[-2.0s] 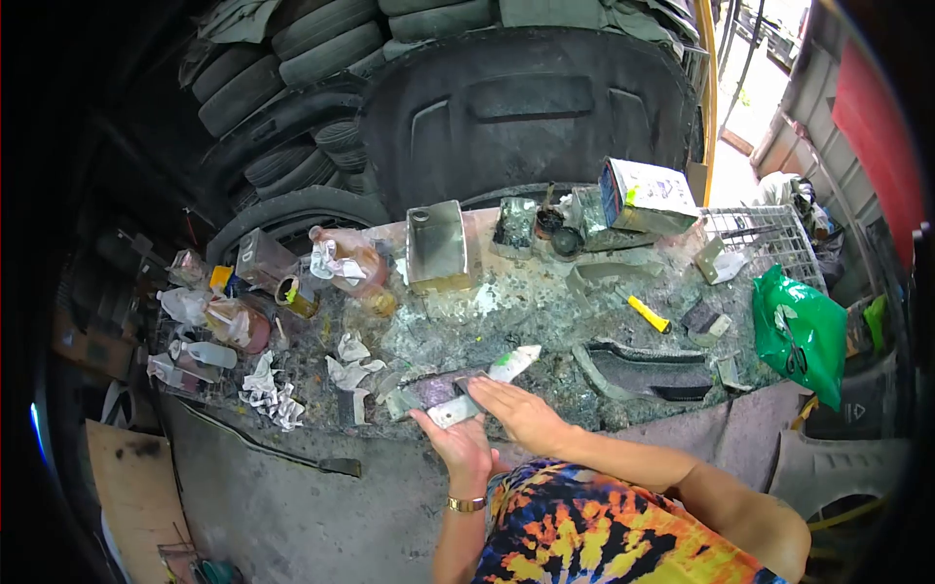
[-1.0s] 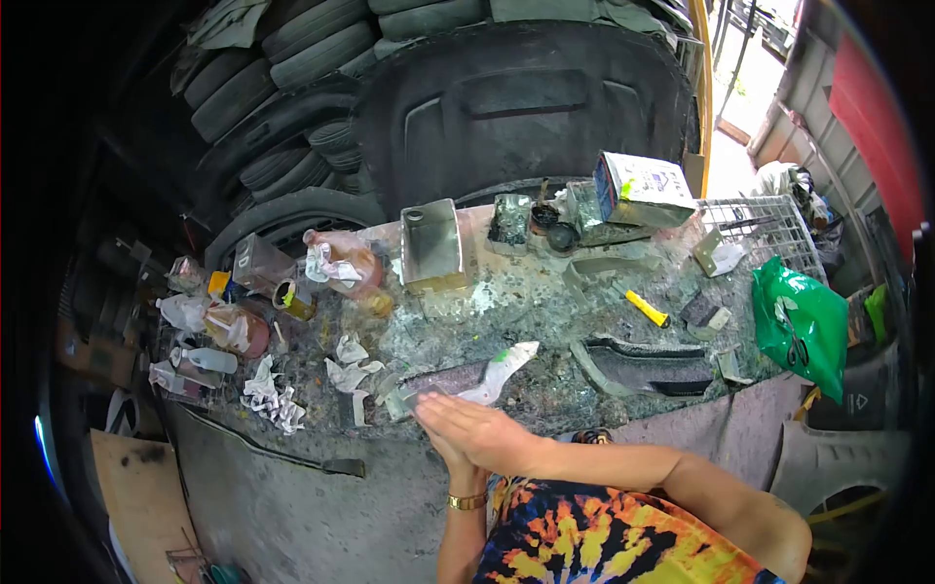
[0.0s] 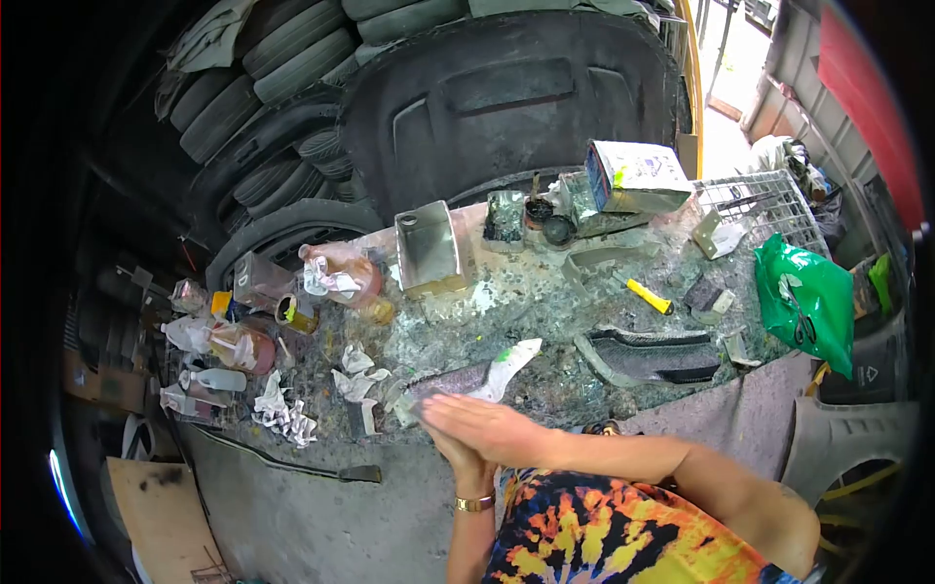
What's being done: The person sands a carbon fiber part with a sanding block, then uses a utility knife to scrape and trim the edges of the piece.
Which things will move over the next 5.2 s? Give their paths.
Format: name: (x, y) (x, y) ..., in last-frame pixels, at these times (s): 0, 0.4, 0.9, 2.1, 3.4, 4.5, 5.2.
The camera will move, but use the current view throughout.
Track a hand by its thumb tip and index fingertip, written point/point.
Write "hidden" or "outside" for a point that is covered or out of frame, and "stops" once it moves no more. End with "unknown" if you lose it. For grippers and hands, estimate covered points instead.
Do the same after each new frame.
gray sandpaper sanding block: (427, 406) (486, 374) (480, 376) (482, 380) (486, 374) (447, 403) (487, 387)
left hand: (415, 436)/(422, 400) (407, 411)/(432, 378) (411, 408)/(437, 375) (409, 412)/(433, 380) (413, 413)/(440, 377) (417, 418)/(444, 389) (409, 421)/(443, 384)
right hand: (462, 434)/(432, 408) (515, 394)/(490, 369) (507, 403)/(484, 370) (507, 405)/(483, 373) (508, 409)/(485, 378) (468, 447)/(442, 419) (505, 420)/(483, 392)

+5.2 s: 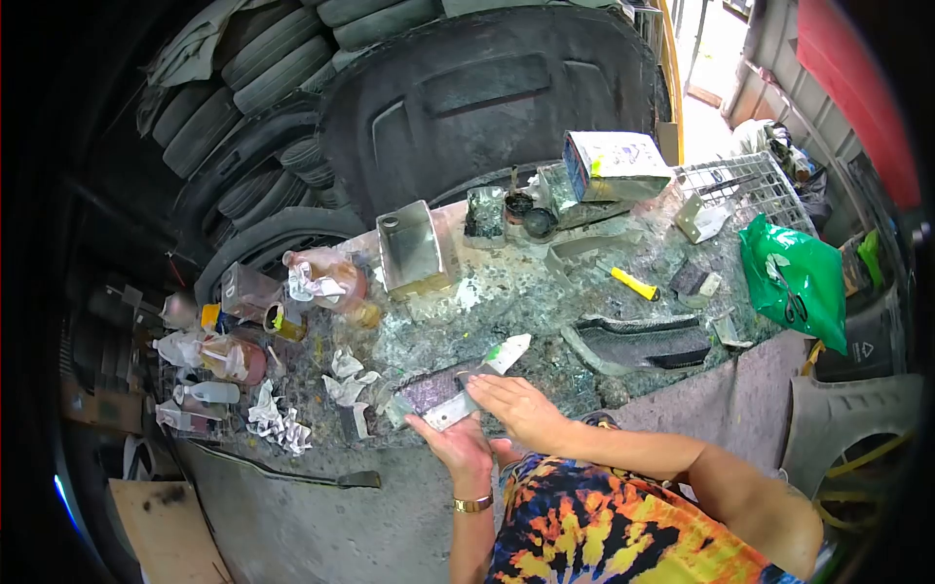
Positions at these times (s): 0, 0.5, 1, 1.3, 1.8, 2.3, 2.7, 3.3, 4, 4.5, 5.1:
carbon fiber part with white flange: (454, 387) (454, 387) (453, 383) (455, 381) (454, 382) (456, 380) (460, 379) (463, 368) (463, 369) (461, 372) (459, 379)
gray sandpaper sanding block: (472, 381) (491, 351) (474, 363) (478, 373) (475, 370) (468, 374) (487, 344) (438, 384) (456, 376) (459, 389) (508, 367)
left hand: (396, 419)/(428, 380) (396, 415)/(416, 380) (400, 412)/(421, 376) (402, 408)/(425, 374) (399, 409)/(422, 374) (403, 408)/(429, 373) (402, 407)/(427, 371) (406, 399)/(438, 371) (416, 394)/(455, 369) (415, 403)/(440, 373) (395, 412)/(410, 376)
right hand: (492, 413)/(468, 386) (518, 375)/(492, 346) (496, 393)/(475, 359) (504, 408)/(479, 379) (505, 407)/(477, 374) (500, 406)/(475, 372) (513, 374)/(488, 345) (463, 425)/(436, 391) (474, 416)/(447, 389) (485, 413)/(463, 386) (538, 386)/(514, 359)

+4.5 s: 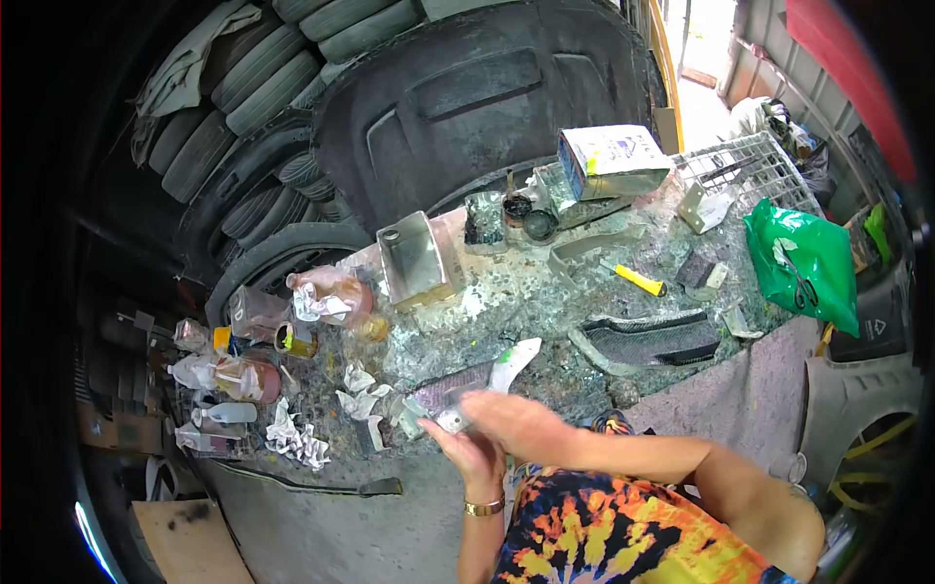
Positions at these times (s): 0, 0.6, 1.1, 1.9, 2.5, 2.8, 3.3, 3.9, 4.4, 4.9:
carbon fiber part with white flange: (466, 387) (464, 394) (465, 414) (443, 421) (439, 418) (447, 415) (450, 416) (459, 416) stops
gray sandpaper sanding block: (465, 403) (513, 377) (528, 374) (549, 370) stops
yellow utility knife: (638, 279) (638, 279) (638, 279) (640, 263) (448, 469) (463, 456) (504, 427) (491, 447) (520, 414) (520, 410)
left hand: (422, 420)/(445, 388) (402, 431)/(416, 393) (403, 463)/(418, 416) (392, 459)/(407, 424) (394, 455)/(420, 424) (401, 457)/(422, 425) (401, 458)/(414, 427) (413, 459)/(430, 429) (410, 462)/(423, 427) (411, 462)/(420, 426)
right hand: (490, 429)/(466, 403) (543, 396)/(517, 371) (615, 285)/(611, 272) (643, 276)/(644, 266) (467, 480)/(441, 457) (478, 466)/(455, 442) (514, 434)/(493, 410) (512, 454)/(483, 436) (531, 427)/(509, 402) (528, 416)/(511, 393)

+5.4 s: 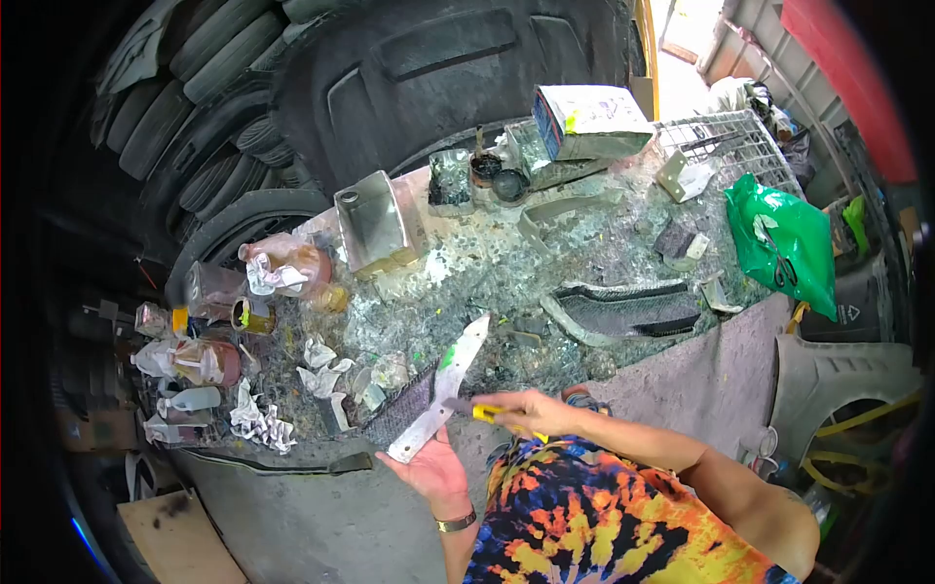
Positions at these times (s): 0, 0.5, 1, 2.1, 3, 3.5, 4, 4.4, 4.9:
carbon fiber part with white flange: (430, 393) (430, 389) (429, 400) (435, 404) (443, 407) stops
yellow utility knife: (491, 415) (495, 387) (516, 402) (496, 400) (506, 382) (510, 410) (510, 405) (504, 398) (504, 395)
left hand: (376, 447)/(388, 410) (376, 447)/(391, 407) (370, 453)/(380, 415) (376, 460)/(381, 420) (388, 471)/(395, 428) stops
right hand: (495, 414)/(474, 392) (497, 396)/(477, 373) (521, 410)/(493, 386) (510, 410)/(474, 394) (516, 394)/(484, 369) (536, 426)/(486, 411) (529, 417)/(489, 405) (524, 415)/(483, 399) (519, 416)/(482, 406)

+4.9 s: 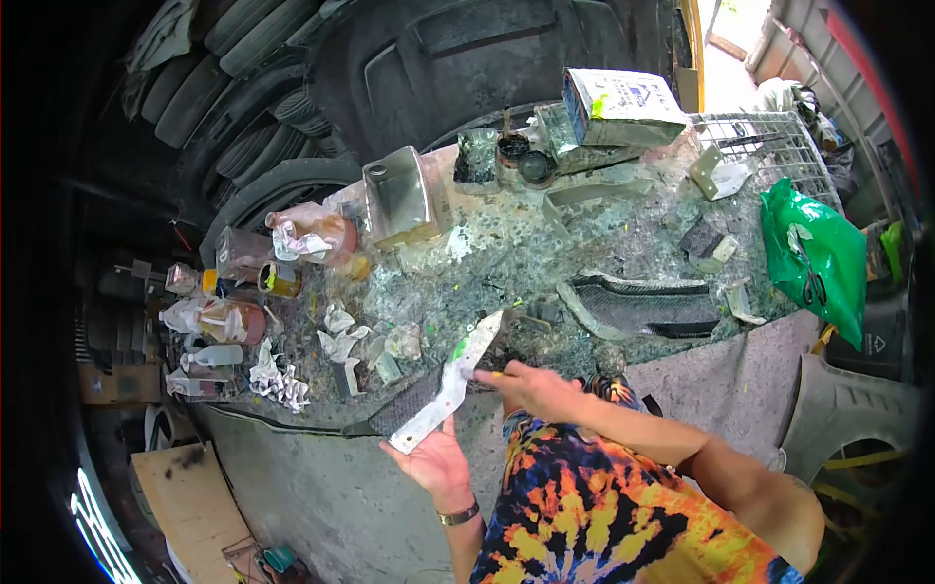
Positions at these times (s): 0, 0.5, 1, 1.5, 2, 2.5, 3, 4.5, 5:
gray sandpaper sanding block: (532, 327) (532, 327) (532, 327) (532, 327) (532, 327) (532, 327) (526, 334) (547, 346) (540, 348)
yellow utility knife: (497, 378) (478, 408) (490, 385) (541, 381) (560, 349) (561, 341) stops
right hand: (512, 401)/(475, 386) (503, 420)/(459, 405) (525, 396)/(488, 371) (546, 388)/(530, 363) (550, 359)/(538, 343) (545, 321)/(533, 295) (534, 334)/(542, 325) (539, 326)/(523, 325) (526, 318)/(530, 322)

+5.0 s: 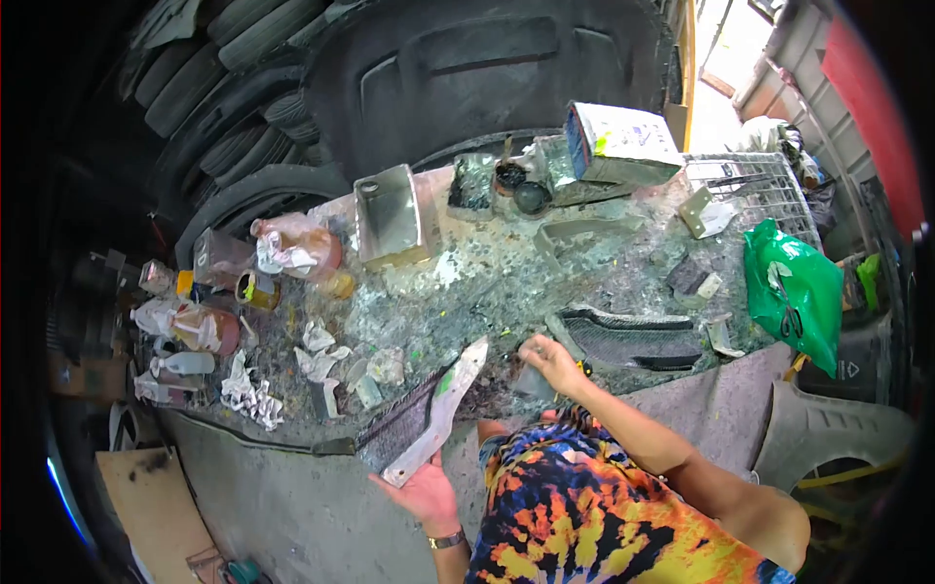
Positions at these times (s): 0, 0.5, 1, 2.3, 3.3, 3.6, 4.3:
carbon fiber part with white flange: (425, 415) (421, 404) (424, 399) (431, 409) (441, 395) stops
gray sandpaper sanding block: (535, 381) (497, 379) (467, 379) (471, 398) (481, 370) (488, 377) (480, 356)
left hand: (368, 475)/(376, 436) (363, 461)/(378, 417) (367, 452)/(382, 406) (382, 460)/(398, 411) (401, 441)/(422, 392) (401, 438)/(428, 387) (391, 444)/(405, 394)
right hand: (520, 351)/(523, 354) (484, 358)/(475, 340) (470, 370)/(461, 358) (476, 415)/(466, 382) (481, 403)/(469, 378) (484, 406)/(470, 380) (474, 385)/(456, 360)

